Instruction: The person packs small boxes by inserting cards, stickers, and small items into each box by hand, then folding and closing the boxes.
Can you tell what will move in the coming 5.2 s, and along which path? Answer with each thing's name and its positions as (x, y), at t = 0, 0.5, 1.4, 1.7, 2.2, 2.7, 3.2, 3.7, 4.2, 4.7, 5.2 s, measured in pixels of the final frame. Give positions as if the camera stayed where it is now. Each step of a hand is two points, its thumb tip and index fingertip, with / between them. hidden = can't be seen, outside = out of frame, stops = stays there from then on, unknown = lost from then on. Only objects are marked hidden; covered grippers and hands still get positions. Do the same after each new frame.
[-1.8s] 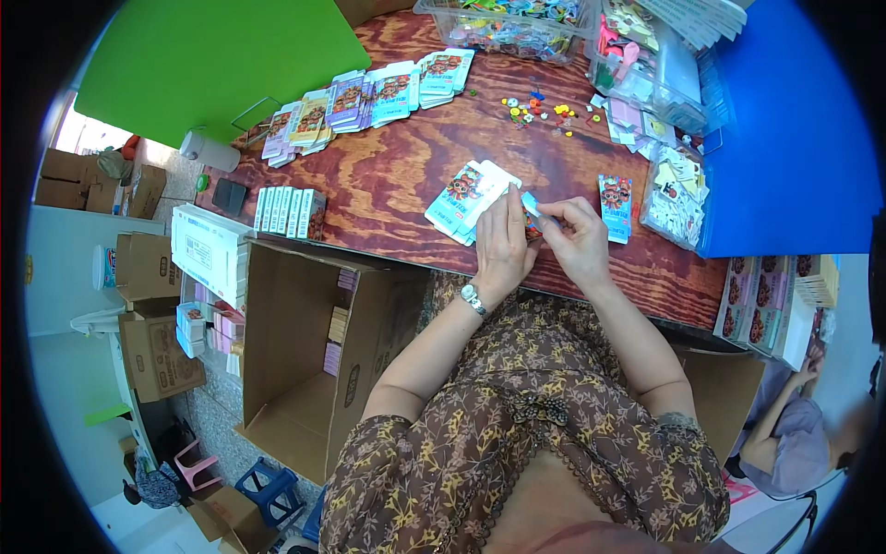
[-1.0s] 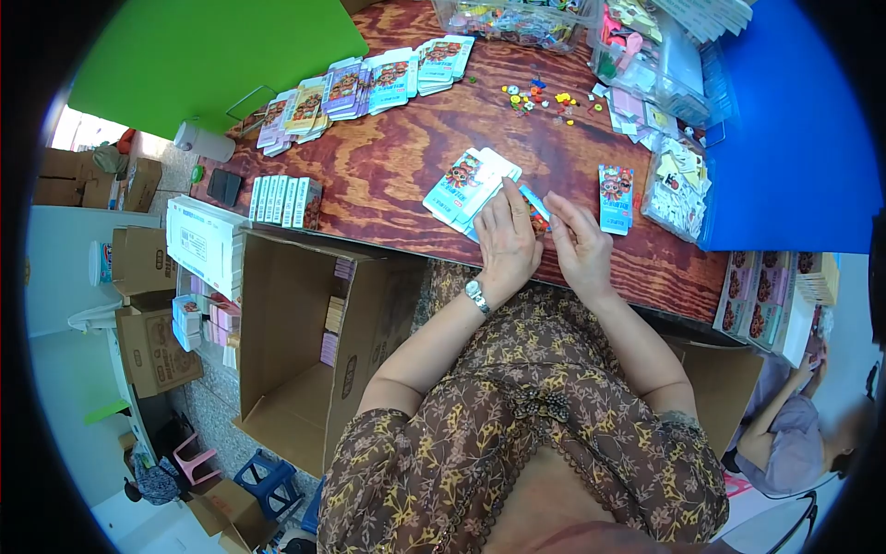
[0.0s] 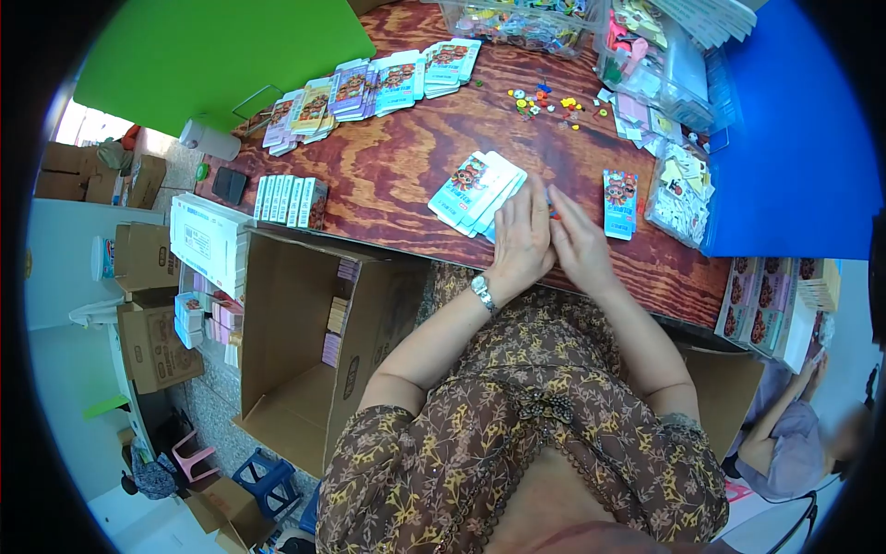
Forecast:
light blue cartoon box: (548, 215) (607, 211) (633, 266) stops
light blue cartoon box: (462, 188) (466, 190) (541, 207) (536, 220) (534, 218) (537, 219) (533, 218) (534, 215) (540, 214) (610, 170) (611, 161)
light blue cartoon box: hidden hidden (465, 192) (465, 192) (465, 192) (465, 192) (465, 192) (465, 192) (465, 192) (472, 184) (523, 191)
left hand: (551, 228)/(532, 176) (504, 206)/(462, 149) (546, 226)/(529, 184) (548, 236)/(530, 193) (550, 236)/(515, 188) (549, 237)/(517, 186) (547, 232)/(509, 184) (551, 233)/(505, 177) (555, 240)/(520, 176) (501, 213)/(463, 163) (533, 212)/(499, 173)
right hand: (553, 221)/(553, 189) (624, 169)/(630, 141) (564, 211)/(566, 191) (552, 218)/(547, 204) (552, 218)/(549, 204) (560, 224)/(555, 203) (556, 233)/(554, 203) (552, 232)/(552, 200) (550, 234)/(554, 203) (628, 168)/(639, 144) (544, 212)/(545, 186)

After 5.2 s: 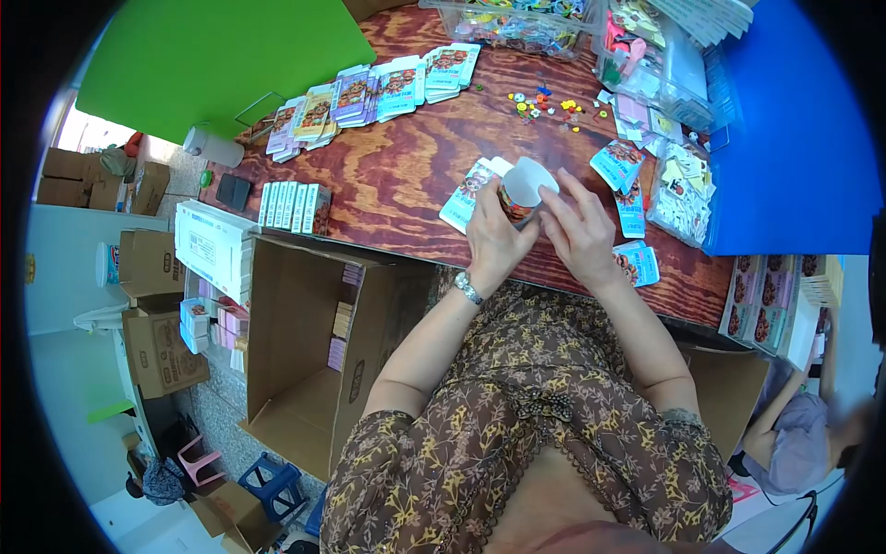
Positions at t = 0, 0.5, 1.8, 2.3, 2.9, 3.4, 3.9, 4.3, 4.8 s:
light blue cartoon box: (635, 265) (635, 265) (635, 265) (635, 265) (635, 265) (635, 265) (624, 272) (624, 170) (620, 175)
light blue cartoon box: (523, 194) (543, 206) (525, 212) (531, 215) (559, 207) (638, 174) (643, 149) stops
light blue cartoon box: (468, 194) (468, 194) (468, 194) (468, 194) (468, 194) (495, 190) (494, 195) (523, 198) (544, 208)
left hand: (535, 215)/(500, 177) (541, 230)/(532, 191) (535, 232)/(499, 182) (536, 235)/(507, 185) (553, 234)/(520, 175) (511, 211)/(475, 160) (504, 220)/(476, 164) (532, 222)/(490, 168) (544, 230)/(530, 195)
right hand: (544, 215)/(545, 189) (573, 198)/(562, 188) (548, 225)/(545, 199) (546, 236)/(548, 203) (575, 202)/(576, 170) (630, 181)/(632, 161) (616, 272)/(626, 244) (627, 175)/(642, 144) (548, 237)/(546, 209)

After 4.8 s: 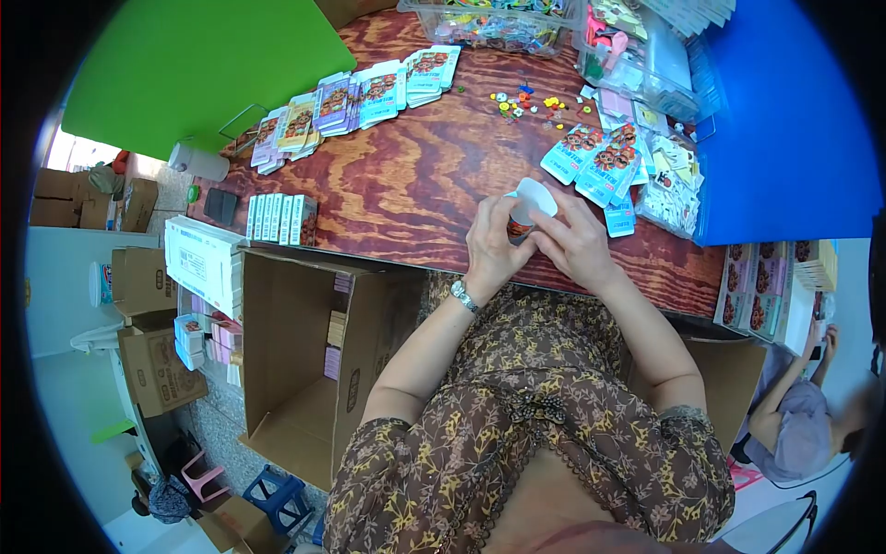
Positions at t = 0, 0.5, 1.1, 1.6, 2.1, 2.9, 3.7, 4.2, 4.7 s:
light blue cartoon box: (572, 152) (572, 152) (572, 152) (572, 152) (572, 152) (572, 152) (572, 152) (572, 152) (617, 126)
light blue cartoon box: (529, 209) (529, 215) (522, 220) (521, 221) (522, 220) (524, 215) (541, 212) (591, 213) (567, 209)
left hand: (531, 230)/(515, 196) (535, 233)/(519, 203) (534, 238)/(501, 189) (527, 238)/(497, 187) (529, 235)/(493, 187) (528, 227)/(502, 183) (549, 239)/(522, 184) (547, 206)/(538, 170) (559, 164)/(550, 148)
right hand: (536, 237)/(532, 210) (552, 207)/(544, 201) (542, 223)/(536, 209) (537, 224)/(529, 208) (544, 227)/(542, 202) (535, 230)/(533, 198) (550, 215)/(551, 184) (608, 205)/(635, 176) (580, 196)/(597, 162)

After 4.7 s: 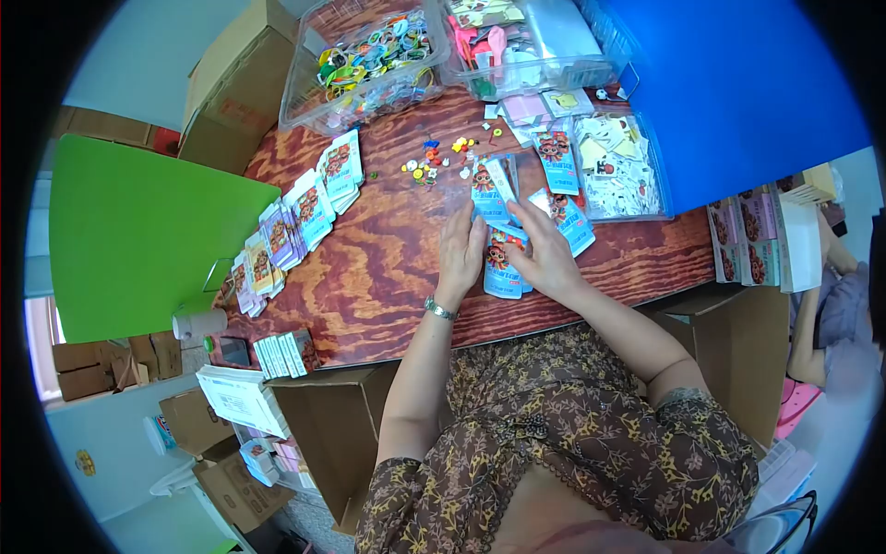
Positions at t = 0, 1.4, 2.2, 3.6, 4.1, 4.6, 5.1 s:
light blue cartoon box: (565, 220) (548, 202) stops
light blue cartoon box: (505, 263) (502, 191) stops
light blue cartoon box: (310, 209) (306, 206) (334, 206) (464, 301) stops
left hand: (481, 221)/(471, 201) (328, 201)/(308, 205) (358, 208)/(301, 201) (490, 305)/(437, 281) (492, 306)/(435, 279) (493, 312)/(438, 282) (487, 312)/(437, 282)
right hand: (512, 246)/(515, 202) (557, 172)/(556, 140) (465, 237)/(445, 208) (480, 297)/(473, 284) (489, 301)/(476, 285) (496, 299)/(485, 276) (489, 304)/(479, 268)

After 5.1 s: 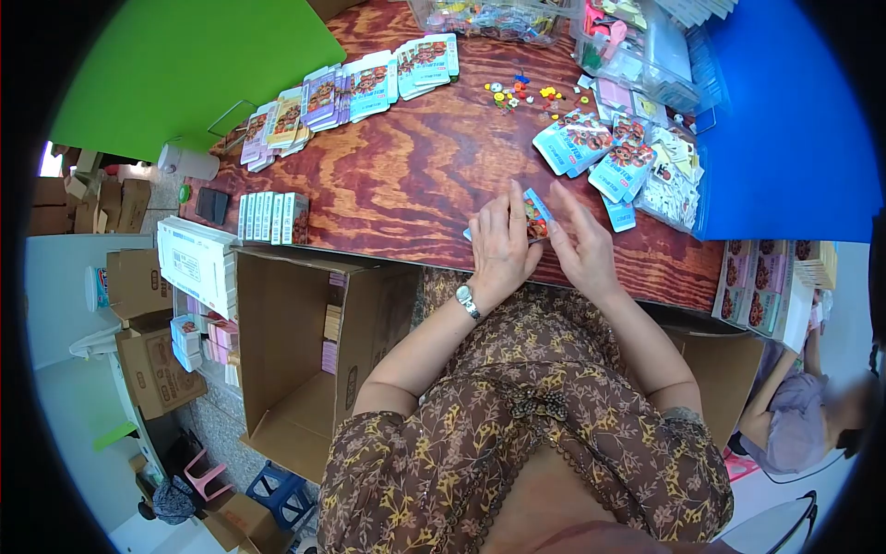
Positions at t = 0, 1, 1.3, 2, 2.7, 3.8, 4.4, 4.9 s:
light blue cartoon box: (533, 217) (539, 216) (543, 258) (494, 210) (486, 204) stops
left hand: (533, 238)/(511, 181) (563, 278)/(535, 212) (571, 319)/(549, 214) (529, 234)/(482, 192) (510, 223)/(472, 180) stops
right hand: (551, 224)/(555, 187) (581, 243)/(589, 191) (569, 270)/(550, 232) (551, 220)/(539, 199) (639, 79)/(636, 79) (625, 115)/(628, 114) (642, 110)/(644, 111) (626, 110)/(628, 102)

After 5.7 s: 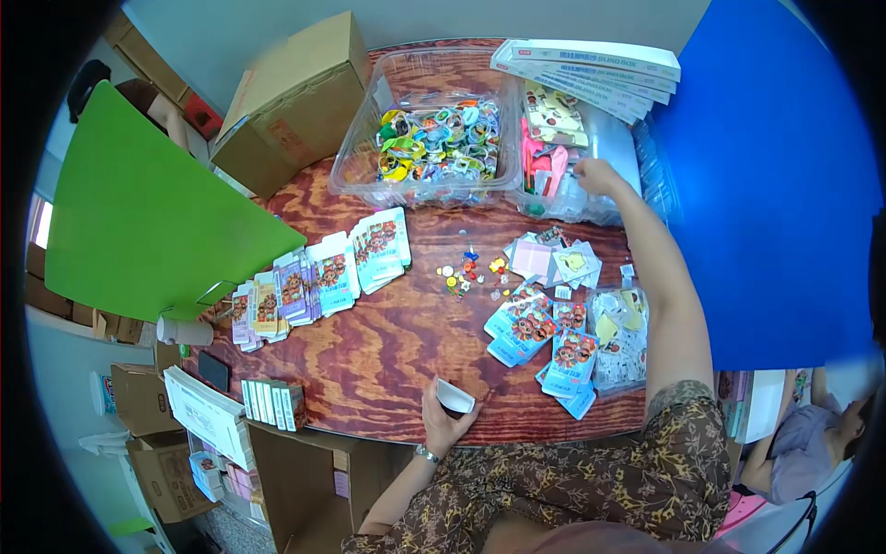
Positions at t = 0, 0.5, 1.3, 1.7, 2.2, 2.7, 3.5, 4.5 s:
light blue cartoon box: (455, 399) (460, 399) (460, 398) (465, 402) (457, 402) (454, 418) (458, 415) (457, 405)
left hand: (478, 406)/(434, 378) (477, 408)/(442, 379) (465, 395)/(441, 376) (470, 402)/(445, 380) (457, 395)/(443, 379) (451, 393)/(441, 381) (441, 387)/(448, 386) (435, 380)/(435, 379)
right hand: (580, 179)/(575, 176) (577, 164)/(573, 153) (581, 167)/(571, 132) (576, 153)/(559, 123) (584, 149)/(572, 130) (577, 145)/(565, 127) (580, 141)/(567, 126) (576, 160)/(561, 128)

